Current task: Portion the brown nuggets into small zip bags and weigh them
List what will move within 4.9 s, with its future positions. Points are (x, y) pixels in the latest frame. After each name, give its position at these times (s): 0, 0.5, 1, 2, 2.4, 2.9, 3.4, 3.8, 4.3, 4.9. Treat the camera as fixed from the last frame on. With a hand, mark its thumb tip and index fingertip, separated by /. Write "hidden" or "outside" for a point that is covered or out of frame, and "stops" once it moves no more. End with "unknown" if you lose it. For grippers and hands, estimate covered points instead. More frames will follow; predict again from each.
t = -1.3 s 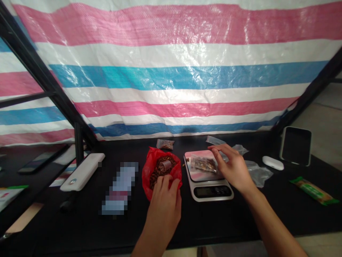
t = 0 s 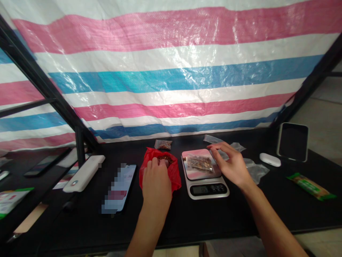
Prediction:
small clear zip bag: (200, 163) (193, 162) (161, 169) (155, 169) (157, 168) (191, 162) (194, 168) stops
red plastic bag of brown nuggets: (162, 167) (154, 173) (160, 177) (159, 178) (158, 177) (162, 172) (164, 178) (160, 175) (158, 178) (155, 177)
left hand: (163, 166)/(166, 163) (179, 162)/(186, 162) (140, 166)/(147, 163) (145, 177)/(151, 172) (150, 182)/(156, 180) (167, 192)/(171, 196) (151, 167)/(149, 160) (142, 172)/(142, 168) (144, 183)/(146, 172) (138, 180)/(141, 174)
right hand: (211, 149)/(207, 149) (192, 161)/(188, 156) (168, 168)/(158, 164) (163, 167)/(156, 161) (166, 164)/(159, 161) (193, 156)/(192, 154) (176, 175)/(168, 173) (176, 165)/(168, 165) (170, 178)/(164, 178) (169, 176)/(162, 176)

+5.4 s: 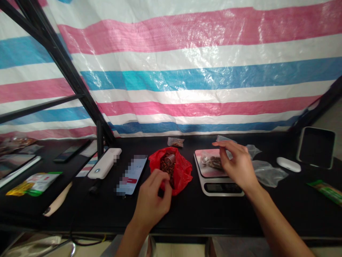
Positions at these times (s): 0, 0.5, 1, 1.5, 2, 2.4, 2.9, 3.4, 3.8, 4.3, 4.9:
small clear zip bag: (212, 162) (214, 160) (194, 156) (174, 170) (173, 169) (172, 168) (172, 170) (164, 172) (192, 137) (188, 146) (188, 146)
small clear zip bag: (224, 139) (224, 139) (224, 139) (224, 139) (224, 139) (224, 139) (224, 139) (224, 139) (224, 139) (201, 151) (168, 168)
left hand: (166, 181)/(171, 183) (187, 195)/(196, 199) (185, 171)/(183, 164) (167, 163)/(173, 159) (168, 164)/(174, 163) (167, 164)/(172, 163) (169, 165)/(170, 168) (160, 166)/(162, 171) (147, 170)/(157, 171) (142, 171)/(149, 176) (169, 173)/(163, 161)
right hand: (221, 148)/(212, 146) (217, 157)/(214, 150) (198, 157)/(198, 158) (178, 161)/(177, 164) (177, 160)/(175, 163) (173, 160)/(171, 163) (170, 164)/(170, 168) (170, 166)/(168, 169) (197, 129)/(196, 130) (208, 136)/(207, 133) (172, 168)/(168, 162)

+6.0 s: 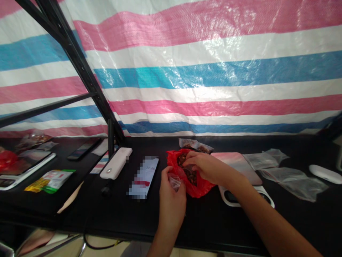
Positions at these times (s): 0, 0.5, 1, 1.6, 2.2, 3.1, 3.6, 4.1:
small clear zip bag: (175, 183) (174, 178) (170, 176) (183, 180) (174, 176) (181, 183) stops
small clear plastic scoop cup: (187, 165) (189, 159) (186, 164) (183, 172) (188, 159) (192, 174) (187, 169) (182, 174)
left hand: (182, 177)/(175, 167) (178, 176)/(173, 165) (174, 170)/(165, 162) (184, 177)/(173, 157) (179, 170)/(176, 167) (187, 181)/(181, 175) (189, 176)/(187, 175) (189, 177)/(185, 173)
right hand: (197, 167)/(181, 168) (197, 159)/(186, 158) (191, 164)/(182, 162) (192, 173)/(176, 171) (199, 163)/(181, 156) (197, 175)/(185, 172) (195, 168)/(184, 165) (191, 176)/(176, 172)

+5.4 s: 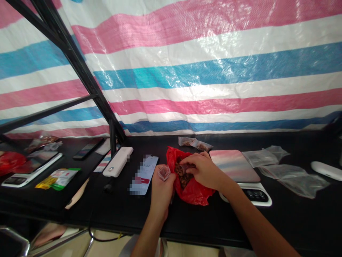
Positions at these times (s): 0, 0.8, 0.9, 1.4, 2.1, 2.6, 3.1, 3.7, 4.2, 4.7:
small clear zip bag: (164, 173) (172, 175) (172, 175) (168, 176) (167, 178) (168, 174) (172, 172) (171, 172) (166, 170) (164, 171)
small clear plastic scoop cup: (186, 168) (175, 167) (175, 169) (192, 168) (187, 172) (189, 168) (182, 161) (182, 157) (182, 163) (187, 163)
left hand: (174, 173)/(169, 170) (175, 171)/(175, 166) (176, 172)/(175, 166) (172, 172)/(172, 170) (177, 175)/(174, 177) (181, 169)/(176, 170) (179, 169)/(177, 167) (177, 169)/(174, 166) (175, 167)/(171, 165) (173, 164)/(168, 163)
right hand: (189, 169)/(180, 167) (183, 167)/(171, 164) (183, 169)/(172, 166) (199, 167)/(188, 166) (194, 173)/(184, 173) (193, 169)/(185, 168) (190, 161)/(182, 158) (190, 157)/(181, 153) (189, 164)/(180, 161) (194, 162)/(185, 156)

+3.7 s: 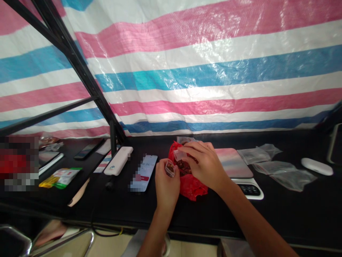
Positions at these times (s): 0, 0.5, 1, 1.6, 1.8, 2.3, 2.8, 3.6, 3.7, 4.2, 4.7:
small clear zip bag: (170, 169) (164, 168) (163, 168) (186, 164) (216, 154) (223, 162) (223, 162) (215, 159) (204, 162) (199, 172) (195, 174)
small clear plastic scoop cup: (180, 155) (180, 161) (184, 161) (188, 162) stops
left hand: (175, 166)/(172, 164) (174, 165)/(169, 163) (171, 162)/(166, 160) (191, 171)/(180, 155) (194, 176)/(186, 157) (182, 172)/(186, 167) (181, 173)/(189, 174) (187, 170)/(185, 163) (195, 169)/(191, 162) (199, 169)/(200, 182) (198, 177)/(200, 178)
right hand: (187, 155)/(178, 151) (186, 162)/(178, 159) (191, 160)/(183, 155) (199, 157)/(197, 159) (228, 146)/(227, 147) (242, 145)/(235, 141) (244, 144)/(238, 141) (223, 149)/(220, 151) (214, 152)/(210, 156) (193, 156)/(192, 154) (187, 161)/(185, 160)

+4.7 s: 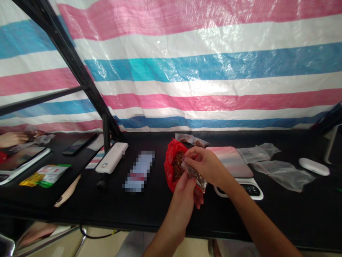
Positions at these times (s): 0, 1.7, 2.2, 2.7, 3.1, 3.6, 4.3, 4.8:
small clear zip bag: (194, 173) (230, 162) (230, 162) (221, 158) (194, 167) (191, 166) (195, 168) (194, 163)
right hand: (186, 159)/(184, 158) (244, 145)/(240, 144) (234, 147)/(233, 148) (227, 145)/(226, 148) (191, 155)/(187, 147) (188, 155)/(184, 150) (190, 158)/(184, 152) (195, 155)/(191, 147)

